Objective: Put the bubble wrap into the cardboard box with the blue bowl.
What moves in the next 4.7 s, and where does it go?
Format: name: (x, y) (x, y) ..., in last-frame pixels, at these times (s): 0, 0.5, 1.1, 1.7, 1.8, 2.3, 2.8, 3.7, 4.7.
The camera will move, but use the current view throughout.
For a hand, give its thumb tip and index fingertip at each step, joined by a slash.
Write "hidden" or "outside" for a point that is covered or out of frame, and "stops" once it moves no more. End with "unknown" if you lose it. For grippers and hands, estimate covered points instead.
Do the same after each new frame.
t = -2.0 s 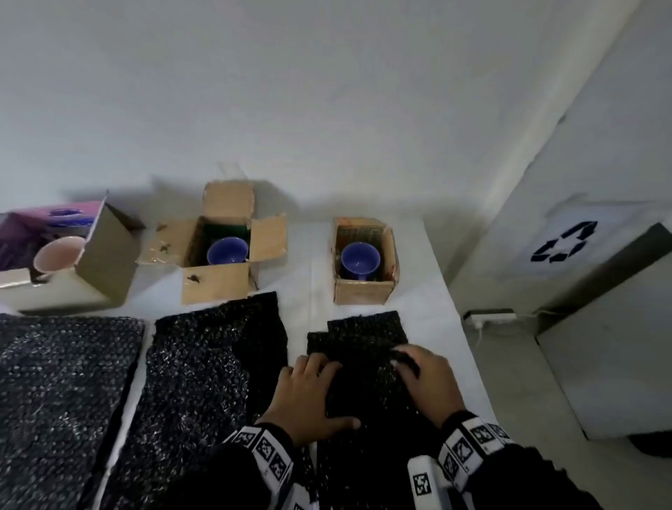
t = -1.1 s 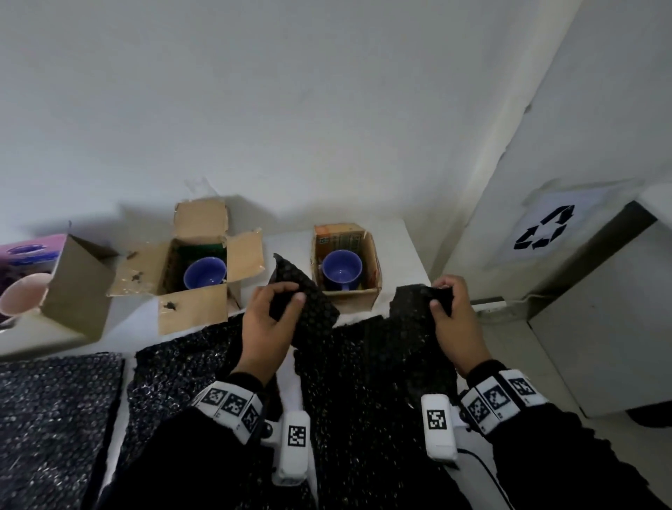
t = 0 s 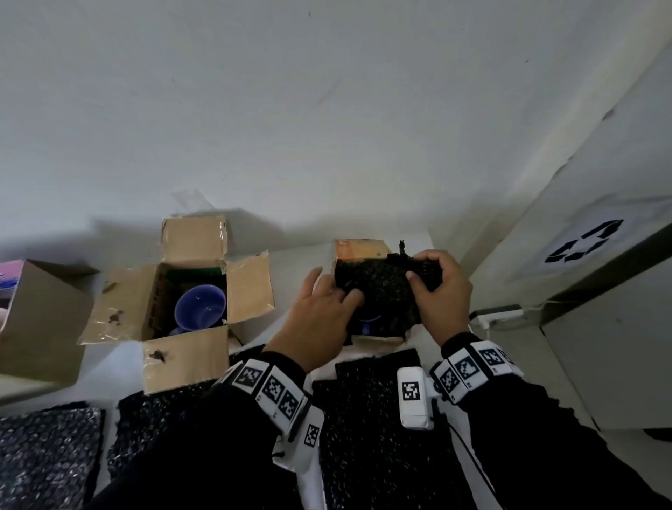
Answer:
black bubble wrap piece: (384, 286) (393, 294) (391, 301) (372, 297) (369, 300) (359, 299) (347, 299) (341, 308) (347, 333)
small narrow cardboard box: (370, 297) (370, 297) (370, 297) (370, 297) (370, 297) (357, 302) (352, 300) (351, 298) (359, 304)
left hand: (342, 325)/(354, 305) (366, 324)/(341, 314) (388, 317)/(371, 265) (347, 304)/(339, 306) (349, 308)/(340, 306) (346, 309)/(333, 308) (338, 307)/(325, 277) (326, 312)/(324, 305) (336, 318)/(325, 316)
right hand: (412, 273)/(415, 259) (422, 276)/(428, 265) (406, 284)/(414, 272) (394, 327)/(391, 318) (371, 334)/(385, 327) (373, 334)/(388, 328) (365, 301)/(365, 292) (352, 300)/(332, 290) (368, 355)/(358, 339)

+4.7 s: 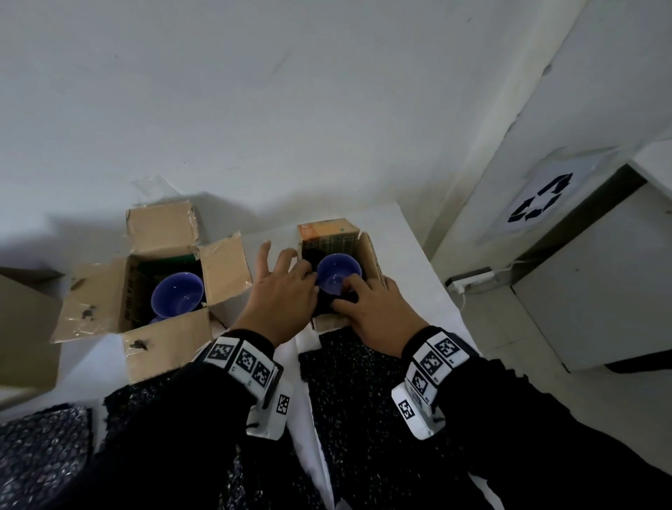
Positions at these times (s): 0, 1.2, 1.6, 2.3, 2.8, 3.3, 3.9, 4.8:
black bubble wrap piece: (355, 360) (355, 360) (376, 342) (361, 317) (336, 257) (331, 262) (333, 260) (339, 259)
left hand: (314, 288)/(305, 289) (336, 360)/(338, 327) (370, 392)/(361, 374) (344, 344)/(335, 325) (312, 266)/(312, 237) (321, 275)/(305, 280) (313, 261)/(309, 271) (316, 275)/(320, 268)
right hand: (349, 321)/(338, 308) (382, 388)/(389, 386) (416, 331)/(421, 338) (402, 326)/(391, 304) (357, 240)/(352, 234) (351, 246)/(344, 241) (350, 267)/(347, 250) (360, 254)/(360, 258)

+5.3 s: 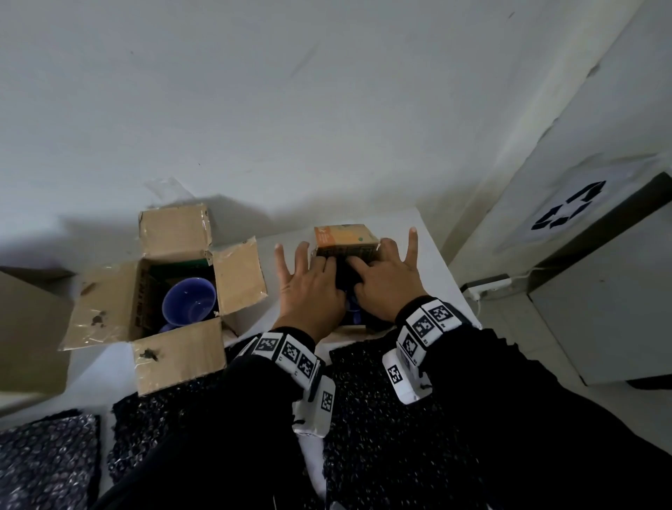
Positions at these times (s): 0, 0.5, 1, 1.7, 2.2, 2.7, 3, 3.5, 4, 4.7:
black bubble wrap piece: (346, 273) (342, 258) hidden hidden hidden hidden hidden hidden hidden hidden
black bubble wrap piece: (362, 368) (362, 368) (362, 368) (362, 368) (388, 347) (361, 345) (359, 311) (350, 256) (343, 259) (333, 261)
left hand: (334, 289)/(330, 273) (345, 293)/(334, 272) (347, 331)/(339, 331) (341, 339)/(348, 327) (382, 399)/(362, 360) (329, 361)/(354, 351) (344, 315)/(347, 308) (330, 273)/(328, 267) (335, 281)/(316, 286) (354, 306)/(329, 312)
right hand: (361, 281)/(351, 266) (356, 268)/(366, 267) (382, 335)/(379, 320) (385, 390)/(394, 364) (408, 348)/(411, 352) (397, 349)/(390, 355) (387, 305)/(397, 299) (371, 258)/(367, 253) (373, 274)/(368, 261) (352, 268)/(351, 259)

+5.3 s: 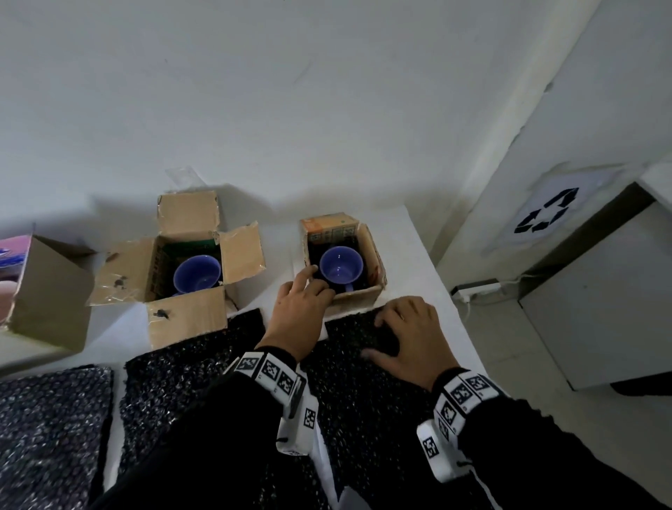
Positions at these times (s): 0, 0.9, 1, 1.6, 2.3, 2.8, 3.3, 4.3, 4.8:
black bubble wrap piece: (355, 336) (380, 333) (374, 353) (353, 313) (352, 265) (357, 277) stops
left hand: (315, 310)/(334, 292) (332, 350)/(345, 332) (344, 351)/(352, 338) (319, 312)/(323, 305) (335, 290)/(319, 303) (332, 290)/(335, 257) (338, 305)/(318, 309) (309, 317)/(336, 286) (349, 299)/(339, 301)
right hand: (365, 354)/(380, 329) (432, 305)/(431, 269) (415, 297)/(402, 286) (384, 303)/(379, 297) (365, 289)/(362, 284) (366, 276)/(367, 258) (381, 276)/(375, 275) (372, 270)/(372, 274) (365, 271)/(367, 267)

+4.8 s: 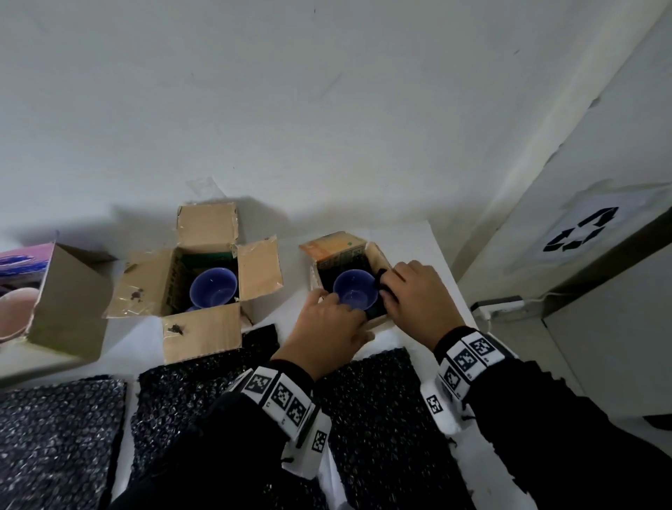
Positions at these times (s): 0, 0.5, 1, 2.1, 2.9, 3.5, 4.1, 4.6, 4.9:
black bubble wrap piece: (376, 303) (374, 306) (372, 312) (363, 318) (362, 320) (369, 314) hidden hidden hidden
long black bubble wrap sheet: (388, 429) (388, 429) (388, 429) (388, 429) (388, 429) (388, 429) (391, 397) (380, 281) (373, 201)
small narrow cardboard box: (352, 284) (353, 287) (355, 290) (359, 292) (364, 304) (385, 338) stops
left hand: (369, 323)/(357, 323) (355, 303)/(358, 270) (360, 309)/(359, 270) (346, 337)/(342, 338) (348, 334)/(343, 330) (330, 324)/(344, 318) (356, 364)/(356, 351) (331, 262)/(322, 269) (310, 193)/(321, 172)
right hand: (386, 292)/(389, 288) (395, 290)/(388, 285) (385, 286)/(376, 256) (395, 332)/(378, 327) (394, 331)/(378, 319) (400, 394)/(418, 369) (418, 341)/(417, 319) (412, 229)/(422, 226) (433, 183)/(436, 155)

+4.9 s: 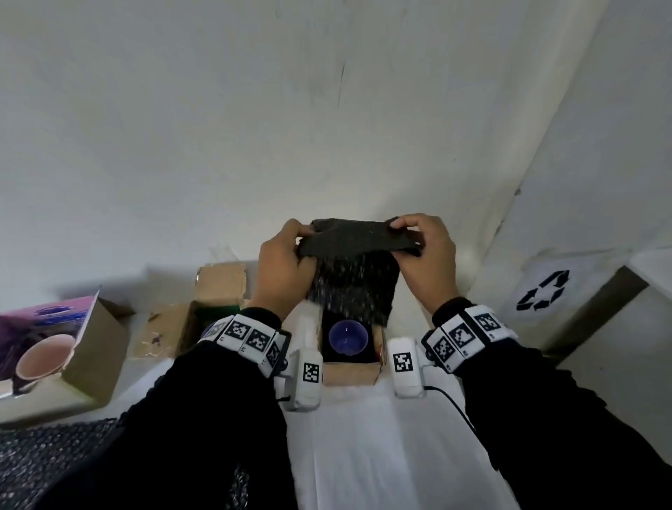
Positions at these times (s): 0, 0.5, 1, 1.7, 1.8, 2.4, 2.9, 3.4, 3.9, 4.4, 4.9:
long black bubble wrap sheet: (357, 263) (358, 317) (353, 322) (346, 336) (346, 339) (350, 343) (350, 349) (352, 353) (342, 367) (349, 369) (348, 370)
small narrow cardboard box: (351, 342) (351, 342) (351, 342) (351, 342) (351, 342) (351, 342) (353, 364) stops
left hand: (305, 254)/(313, 240) (326, 348)/(330, 318) (349, 365)/(333, 371) (331, 394)/(324, 399) (327, 396)/(323, 395) (327, 408)/(323, 405) (342, 379)/(324, 377) (336, 352)/(330, 354) (327, 357)/(325, 346) (336, 358)/(330, 349) (334, 369)/(331, 351)
right hand: (394, 248)/(393, 229) (378, 358)/(373, 348) (352, 385)/(371, 372) (399, 392)/(380, 394) (394, 390)/(379, 391) (375, 388)/(375, 392) (384, 341)/(374, 337) (371, 362)/(359, 352) (354, 353)/(356, 345) (364, 358)/(357, 344) (362, 355)/(356, 348)

